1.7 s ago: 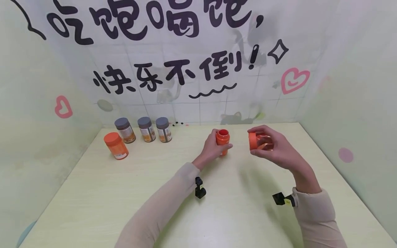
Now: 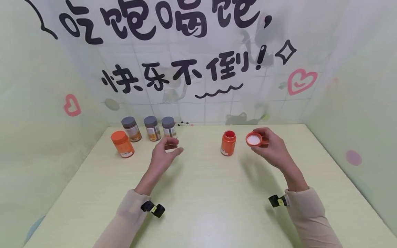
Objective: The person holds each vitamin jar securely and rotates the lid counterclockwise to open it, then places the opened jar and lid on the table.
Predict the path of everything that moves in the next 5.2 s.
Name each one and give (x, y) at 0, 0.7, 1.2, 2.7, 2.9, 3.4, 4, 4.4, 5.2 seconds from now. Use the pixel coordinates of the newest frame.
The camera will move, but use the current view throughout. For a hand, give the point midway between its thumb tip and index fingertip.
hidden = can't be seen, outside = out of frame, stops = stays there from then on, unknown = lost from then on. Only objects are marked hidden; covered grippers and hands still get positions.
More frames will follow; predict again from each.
orange jar lid: (254, 139) (244, 144) (243, 149) stops
orange vitamin jar with foil seal: (124, 147) (124, 147) (123, 143) (136, 142) (142, 140) (165, 141) (205, 150) (211, 160) (213, 161)
orange jar lid: (118, 137) (119, 137) (119, 137) (131, 131) (141, 128) (169, 128) (214, 142) (221, 152) hidden
left hand: (174, 144) (129, 130) (114, 135) (130, 137) (138, 135) (166, 137) (208, 153) (211, 164) (210, 161)
right hand: (248, 140) (238, 143) (236, 148) (239, 136) (238, 135) (232, 138) (221, 142) (215, 156) (218, 156)

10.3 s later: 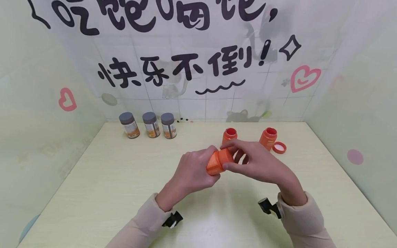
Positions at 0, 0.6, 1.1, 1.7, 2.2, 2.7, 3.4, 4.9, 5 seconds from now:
orange vitamin jar with foil seal: (214, 164) (215, 165) (215, 164) (216, 164) (215, 164) (216, 161) (190, 135) (187, 142) (189, 141)
orange jar lid: (226, 158) (227, 160) (227, 158) (227, 159) (229, 160) (236, 152) (241, 149) (211, 138) (209, 140)
left hand: (212, 164) (212, 165) (212, 164) (213, 165) (213, 165) (213, 163) (188, 131) (180, 139) (177, 138)
right hand: (216, 159) (218, 156) (218, 159) (216, 158) (218, 162) (224, 155) (230, 150) (203, 138) (201, 139)

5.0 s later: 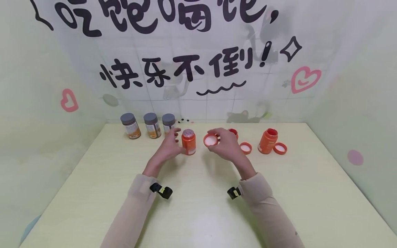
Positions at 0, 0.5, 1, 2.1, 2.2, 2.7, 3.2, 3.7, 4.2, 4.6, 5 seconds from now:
orange jar lid: (210, 141) (206, 146) (206, 149) (210, 149) stops
gray vitamin jar with white label: (131, 129) (131, 129) (131, 129) (131, 129) (133, 129) (132, 130) (145, 135) (195, 153) (220, 168) (225, 176) (225, 174)
gray lid with orange interior: (128, 118) (128, 118) (128, 118) (128, 118) (128, 119) (128, 118) (145, 123) (199, 143) (229, 160) (234, 165) (235, 166)
left hand: (179, 138) (149, 124) (140, 121) (120, 120) (122, 122) (124, 121) (143, 129) (195, 151) (216, 168) (219, 172) (217, 168)
right hand: (202, 140) (199, 144) (199, 148) (235, 160) (237, 158) (237, 158) (236, 158) (233, 157) (220, 157) (220, 166) (226, 168)

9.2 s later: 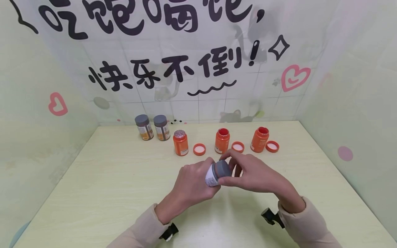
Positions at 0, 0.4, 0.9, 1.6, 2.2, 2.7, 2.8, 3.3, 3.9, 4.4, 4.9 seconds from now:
gray vitamin jar with white label: (212, 176) (212, 177) (212, 177) (213, 177) (213, 177) (205, 165) (202, 162) (189, 164) (180, 167) stops
gray lid with orange interior: (222, 169) (223, 171) (223, 171) (224, 170) (226, 170) (232, 163) (231, 163) (228, 163) (225, 162) (221, 160) (212, 157)
left hand: (211, 176) (211, 177) (212, 176) (211, 177) (212, 177) (211, 166) (208, 162) (194, 159) (183, 166) (180, 167) (168, 164)
right hand: (214, 170) (218, 173) (215, 171) (216, 174) (218, 173) (222, 166) (222, 166) (219, 165) (217, 163) (212, 161) (203, 158)

